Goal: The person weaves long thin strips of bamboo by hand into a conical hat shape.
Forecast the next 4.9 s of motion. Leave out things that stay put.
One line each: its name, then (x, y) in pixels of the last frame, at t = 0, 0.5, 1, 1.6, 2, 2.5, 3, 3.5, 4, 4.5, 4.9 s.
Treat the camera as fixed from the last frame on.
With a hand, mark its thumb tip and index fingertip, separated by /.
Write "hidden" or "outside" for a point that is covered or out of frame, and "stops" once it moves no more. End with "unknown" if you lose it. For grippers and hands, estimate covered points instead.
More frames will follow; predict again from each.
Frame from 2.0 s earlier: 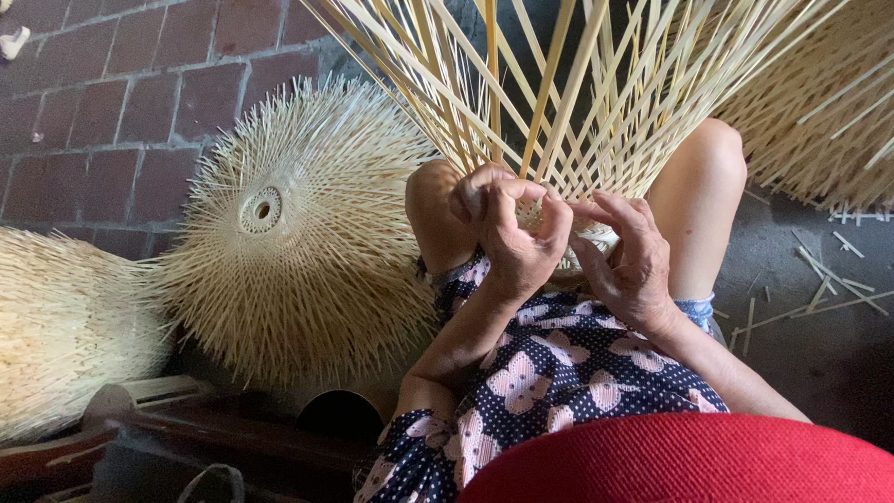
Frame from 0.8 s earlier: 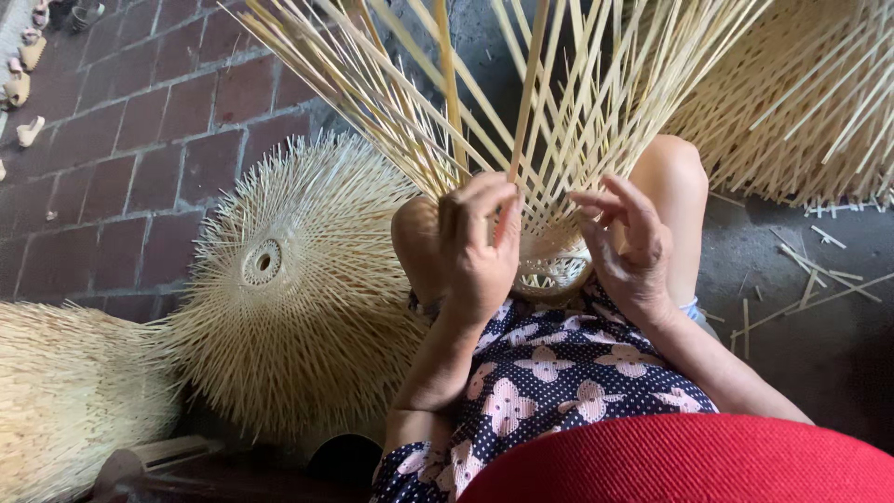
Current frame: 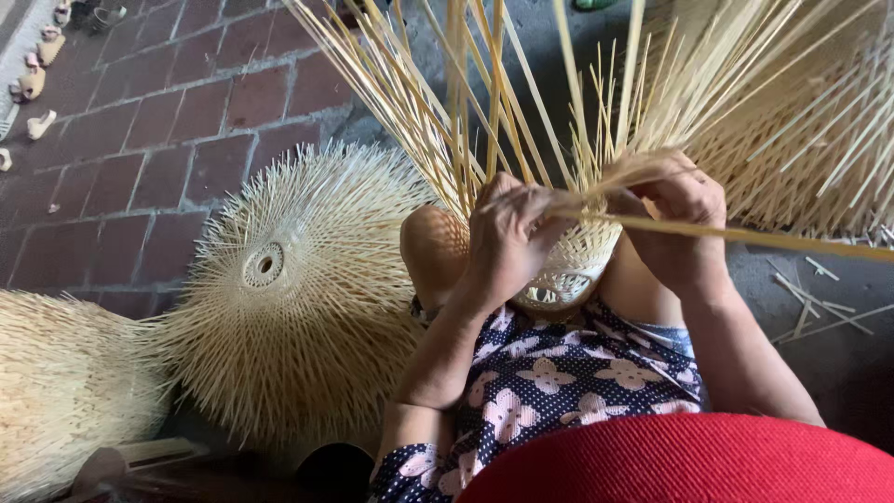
partly woven bamboo cone with long loose strips: (562, 224) (555, 219) (549, 222) (552, 221) (543, 222) (528, 222) (535, 219) (531, 215) (527, 209) (522, 210) (531, 211)
left hand: (572, 210)/(570, 200) (560, 210)/(546, 204) (555, 213)/(559, 211) (547, 210)/(539, 211) (537, 209)/(535, 214) (534, 201)/(516, 200) (530, 206)/(525, 203) (529, 200)/(510, 198) (507, 193)/(485, 186) (504, 196)/(478, 164) (520, 191)/(502, 178)
right hand: (601, 188)/(604, 179) (607, 197)/(636, 188) (533, 182)/(539, 146) (563, 161)/(565, 107) (511, 179)/(511, 167) (601, 186)/(569, 183) (516, 154)/(525, 143) (571, 200)/(562, 182) (541, 135)/(546, 97) (541, 136)/(546, 132) (529, 134)/(534, 103)

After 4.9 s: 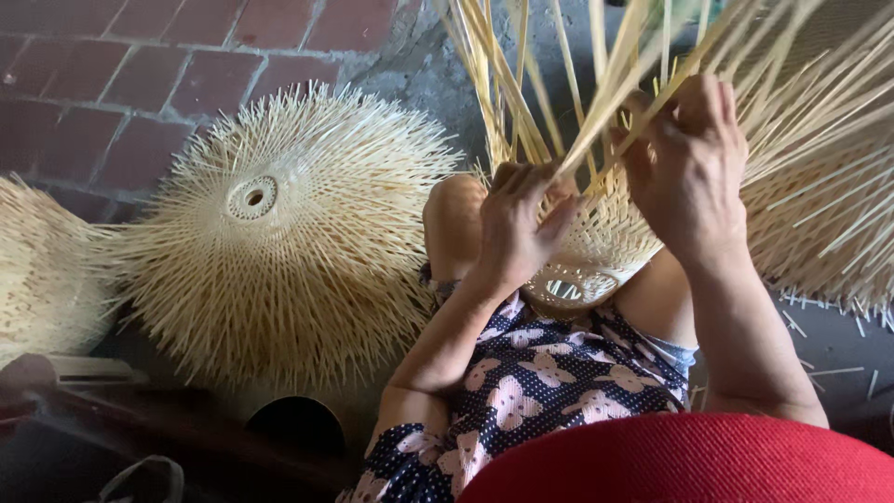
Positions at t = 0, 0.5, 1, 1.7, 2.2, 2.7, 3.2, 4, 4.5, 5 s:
partly woven bamboo cone with long loose strips: (590, 212) (597, 213) (600, 212) (588, 215) (594, 214) (588, 210) (581, 206) (581, 203) (579, 200) (574, 201)
left hand: (578, 192)/(567, 173) (586, 208)/(583, 201) (578, 178)/(554, 143) (569, 194)/(558, 186) (576, 196)/(578, 203) (559, 198)/(535, 176) (574, 233)/(539, 198) (588, 249)/(551, 180) (569, 258)/(540, 190) (550, 171)/(504, 124)
right hand: (617, 136)/(633, 107) (594, 161)/(622, 159) (615, 130)/(639, 96) (587, 152)/(598, 142) (579, 157)/(607, 157) (601, 136)/(606, 101) (610, 114)/(633, 59) (610, 110)/(636, 55) (607, 112)/(638, 52) (613, 104)/(653, 79)

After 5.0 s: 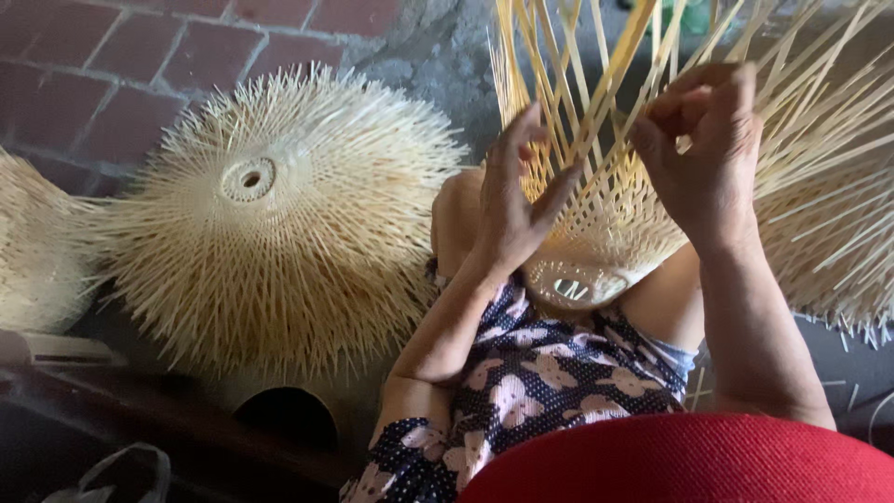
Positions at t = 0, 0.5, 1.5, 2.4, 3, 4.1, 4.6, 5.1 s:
partly woven bamboo cone with long loose strips: (595, 204) (600, 204) (598, 207) (590, 202) (620, 195) (552, 113) (518, 127) (504, 143)
left hand: (571, 173)/(529, 122) (592, 191)/(571, 164) (572, 200)/(570, 194) (535, 173)/(516, 148) (565, 177)/(553, 172) (610, 216)/(607, 177) (532, 226)/(521, 204) (465, 191)/(455, 179)
right hand: (644, 108)/(689, 87) (604, 126)/(609, 120) (591, 129)/(605, 112) (592, 122)/(599, 129) (728, 80)/(720, 59) (493, 121)/(492, 109) (483, 146)/(481, 129) (425, 139)/(418, 110)

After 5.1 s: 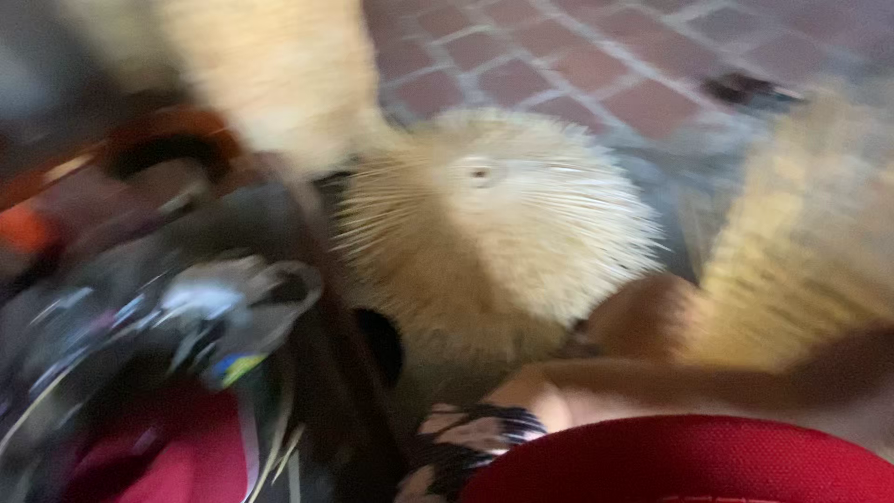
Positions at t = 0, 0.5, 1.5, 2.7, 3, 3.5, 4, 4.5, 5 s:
partly woven bamboo cone with long loose strips: (796, 286) (885, 368) outside outside outside outside outside outside outside
left hand: (719, 295)/(727, 281) (866, 364)/(866, 336) outside outside outside outside outside outside outside
right hand: (713, 233)/(727, 209) outside outside outside outside outside outside outside outside

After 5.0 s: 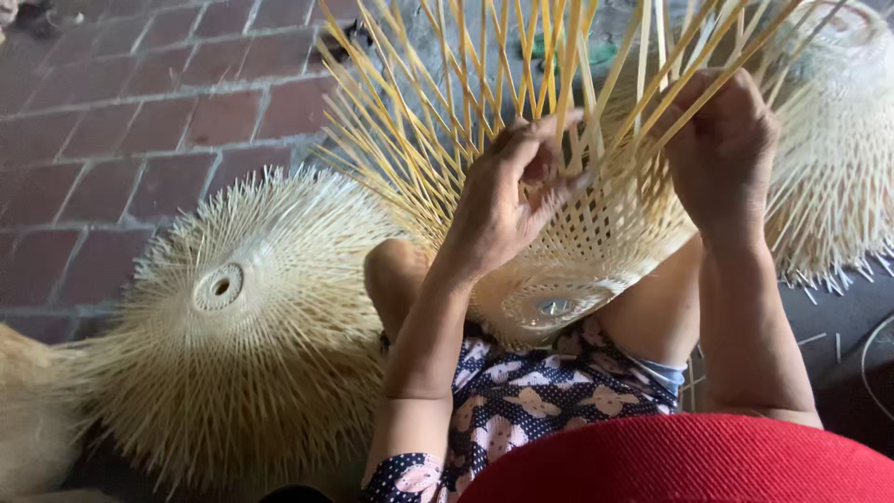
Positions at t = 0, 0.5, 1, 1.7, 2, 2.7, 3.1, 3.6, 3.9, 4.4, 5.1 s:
partly woven bamboo cone with long loose strips: (580, 210) (579, 216) (570, 219) (575, 222) (571, 220) (569, 220) (562, 220) (555, 218) stops
left hand: (577, 179)/(568, 136) (591, 206)/(580, 172) (589, 203)/(575, 193) (575, 193)/(557, 180) (573, 193)/(555, 183) (563, 193)/(550, 171) (561, 188)/(546, 178) (556, 178)/(536, 156) (555, 176)/(547, 167) (553, 167)/(548, 154) (546, 162)/(535, 158)
right hand: (664, 96)/(674, 103) (617, 123)/(634, 133) (631, 145)/(628, 160) (591, 116)/(602, 96) (577, 160)/(577, 132) (601, 109)/(614, 66) (564, 158)/(560, 139) (620, 154)/(603, 139) (562, 129)/(577, 109) (565, 121)/(574, 94) (569, 138)/(572, 119)

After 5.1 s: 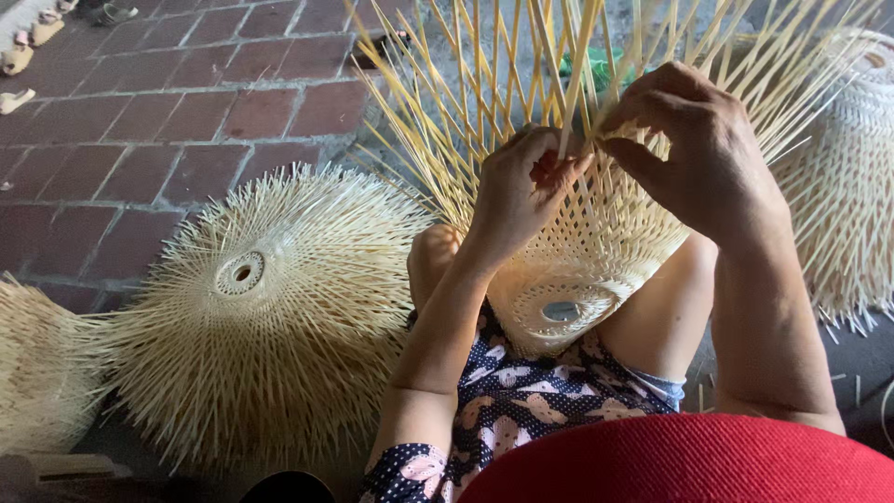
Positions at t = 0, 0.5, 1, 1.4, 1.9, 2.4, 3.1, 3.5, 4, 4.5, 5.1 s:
left hand: (578, 164)/(567, 160) (587, 164)/(575, 158) (568, 156)/(562, 147) (565, 88)/(556, 32) (584, 93)/(572, 59) (572, 96)/(552, 89) (575, 120)/(562, 72) (581, 122)/(579, 108) (597, 132)/(592, 92) (590, 127)/(582, 87) (607, 126)/(582, 98)
right hand: (606, 140)/(610, 122) (584, 140)/(589, 132) (586, 127)/(595, 112) (580, 129)/(601, 131) (599, 125)/(599, 107) (600, 122)/(599, 108) (595, 111)/(626, 97) (607, 116)/(618, 86) (644, 72)/(649, 64) (631, 76)/(650, 83) (642, 89)/(652, 83)

